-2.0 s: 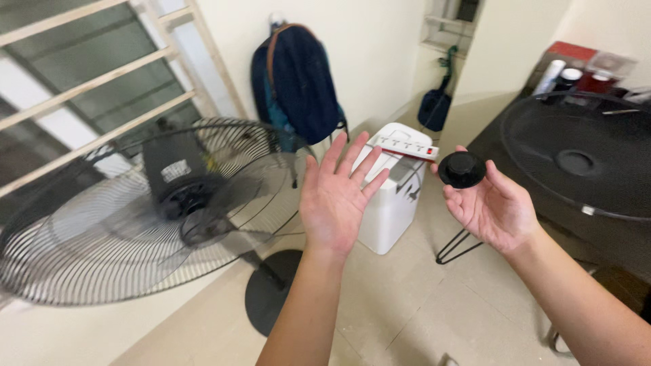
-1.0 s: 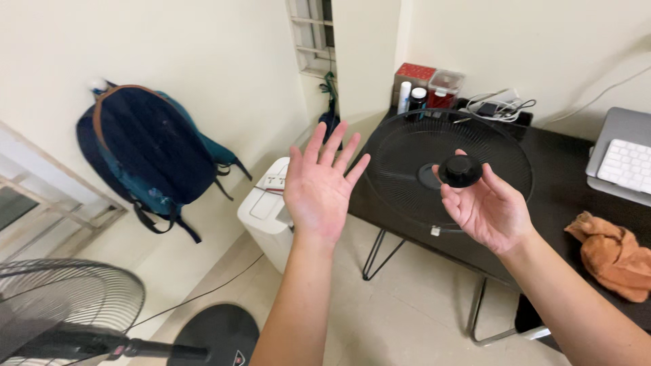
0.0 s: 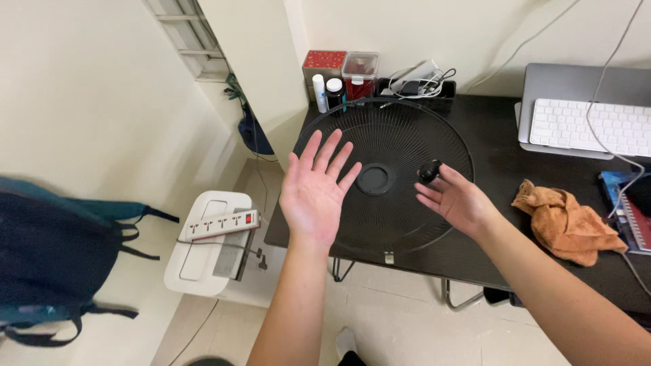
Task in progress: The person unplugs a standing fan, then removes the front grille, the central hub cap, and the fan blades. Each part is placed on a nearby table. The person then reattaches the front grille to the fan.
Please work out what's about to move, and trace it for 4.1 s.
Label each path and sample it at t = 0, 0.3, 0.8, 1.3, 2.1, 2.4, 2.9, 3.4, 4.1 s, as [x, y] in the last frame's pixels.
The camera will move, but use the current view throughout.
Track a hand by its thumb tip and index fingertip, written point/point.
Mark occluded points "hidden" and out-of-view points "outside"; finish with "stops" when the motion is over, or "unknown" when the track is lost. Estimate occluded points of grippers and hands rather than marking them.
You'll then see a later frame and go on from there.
round black hub cap: [429, 172] [418, 171] [416, 176] [418, 188] [422, 192] [419, 193] [414, 195] [414, 195] hidden
left hand: [289, 155]/[321, 131] [291, 136]/[321, 118] [292, 131]/[319, 118] [291, 130]/[318, 119] [291, 134]/[316, 122] [286, 135]/[311, 122] [245, 163]/[265, 145] [185, 252]/[192, 221] outside
right hand: [443, 168]/[432, 171] [425, 165]/[427, 162] [408, 184]/[420, 171] [412, 197]/[427, 184] [415, 200]/[429, 177] [413, 188]/[434, 169] [423, 173]/[434, 161] [397, 166]/[391, 157] [213, 288]/[202, 272]

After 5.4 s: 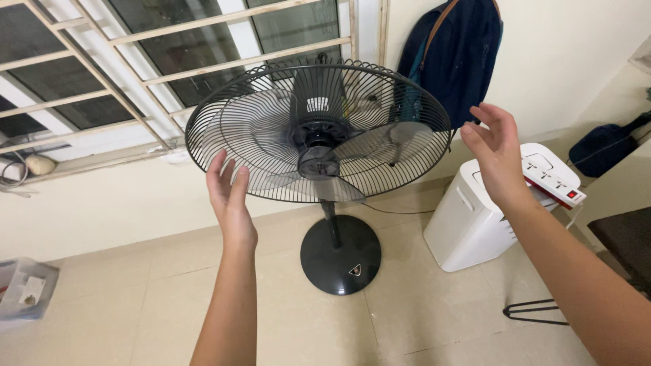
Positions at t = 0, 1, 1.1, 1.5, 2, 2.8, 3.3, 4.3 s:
left hand: [243, 170]/[223, 152] [250, 157]/[204, 144] [249, 157]/[205, 144] [248, 157]/[209, 144] [245, 159]/[210, 149] [277, 161]/[241, 180] [307, 165]/[308, 172] [339, 157]/[306, 165]
right hand: [468, 131]/[483, 106] [409, 154]/[427, 130] [402, 154]/[418, 123] [406, 143]/[432, 106] [405, 139]/[424, 116] [413, 126]/[419, 126] [414, 127]/[419, 126] [391, 99]/[393, 65]

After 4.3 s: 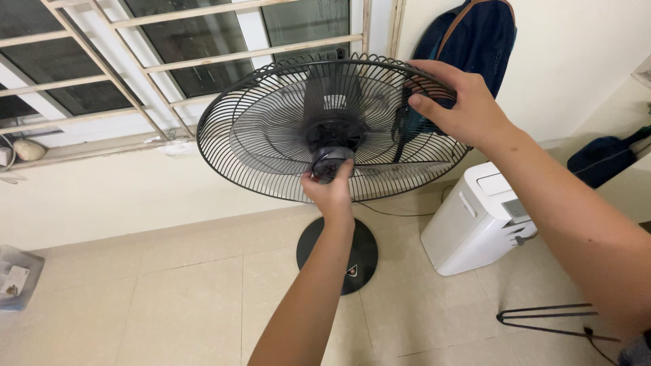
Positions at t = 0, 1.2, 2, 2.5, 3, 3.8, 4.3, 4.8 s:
translucent three-blade fan propeller: [332, 164] [330, 171] [330, 183] [329, 189] [326, 204] [326, 223] [333, 228] [346, 225]
left hand: [349, 158]/[313, 164] [347, 157]/[314, 164] [344, 170]/[313, 178] [341, 177]/[310, 184] [324, 192]/[314, 197] [310, 206]/[319, 213] [313, 206]/[323, 218] [311, 213]/[326, 223]
right hand: [411, 102]/[414, 68] [421, 81]/[413, 76] [419, 80]/[413, 76] [420, 81]/[415, 76] [418, 82]/[413, 76] [439, 114]/[452, 95] [424, 166]/[407, 161] [466, 163]/[441, 176]

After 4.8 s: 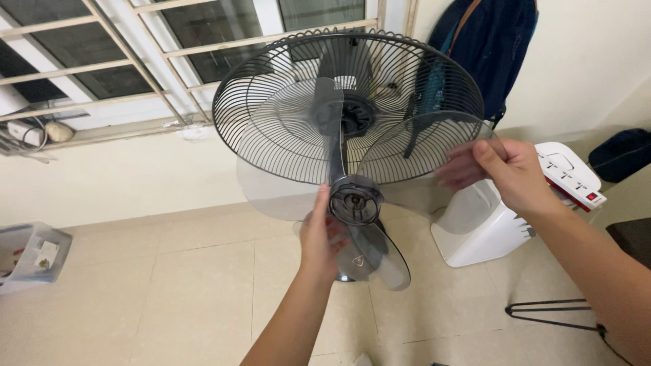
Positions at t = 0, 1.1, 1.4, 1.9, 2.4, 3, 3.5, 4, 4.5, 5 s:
translucent three-blade fan propeller: [355, 202] [388, 212] [411, 213] [464, 225] [543, 246] outside outside outside outside outside
left hand: [320, 190]/[335, 202] [262, 163]/[271, 151] [288, 152]/[297, 141] [343, 146]/[353, 132] [427, 140]/[440, 130] [566, 161]/[568, 156] outside outside outside outside
right hand: [477, 141]/[451, 156] [540, 161]/[503, 174] [579, 173]/[536, 186] outside/[612, 221] outside outside outside outside outside outside

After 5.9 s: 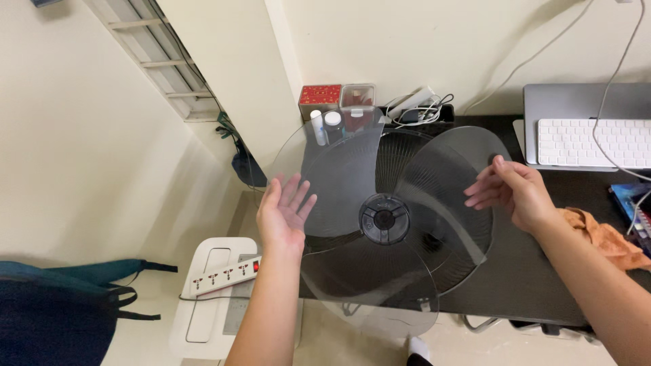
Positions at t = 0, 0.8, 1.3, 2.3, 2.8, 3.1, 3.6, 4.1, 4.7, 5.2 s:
translucent three-blade fan propeller: [384, 219] [391, 208] [396, 201] [394, 208] [393, 212] [390, 212] [387, 213] [384, 213] [377, 211] [377, 211]
left hand: [274, 182]/[281, 175] [316, 191]/[319, 187] [339, 197]/[333, 192] [342, 204]/[336, 202] [342, 208]/[336, 206] [341, 208]/[334, 208] [338, 207]/[331, 207] [336, 204]/[332, 205] [324, 208]/[306, 204] [280, 238]/[248, 234]
right hand: [499, 158]/[482, 179] [483, 158]/[472, 175] [482, 158]/[472, 174] [471, 166]/[463, 183] [466, 173]/[463, 187] [457, 178]/[463, 181] [451, 193]/[465, 174] [446, 204]/[464, 176] [436, 186]/[449, 160] [395, 188]/[404, 160]

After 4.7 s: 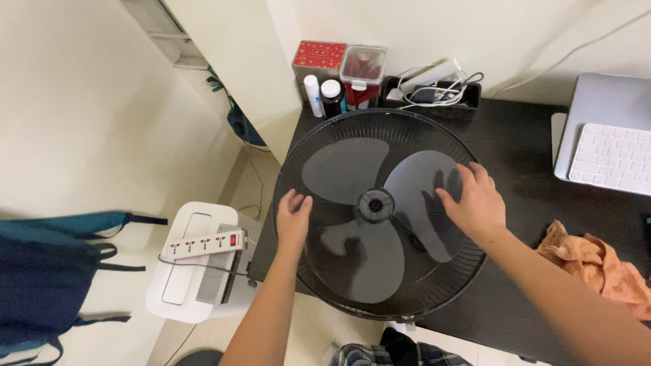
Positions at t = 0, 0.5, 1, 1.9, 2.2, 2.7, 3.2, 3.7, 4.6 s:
left hand: [309, 196]/[292, 186] [249, 231]/[216, 220] [182, 299]/[139, 298] outside outside outside outside outside outside
right hand: [439, 193]/[462, 165] [389, 192]/[407, 159] [319, 211]/[325, 173] outside outside outside outside outside outside

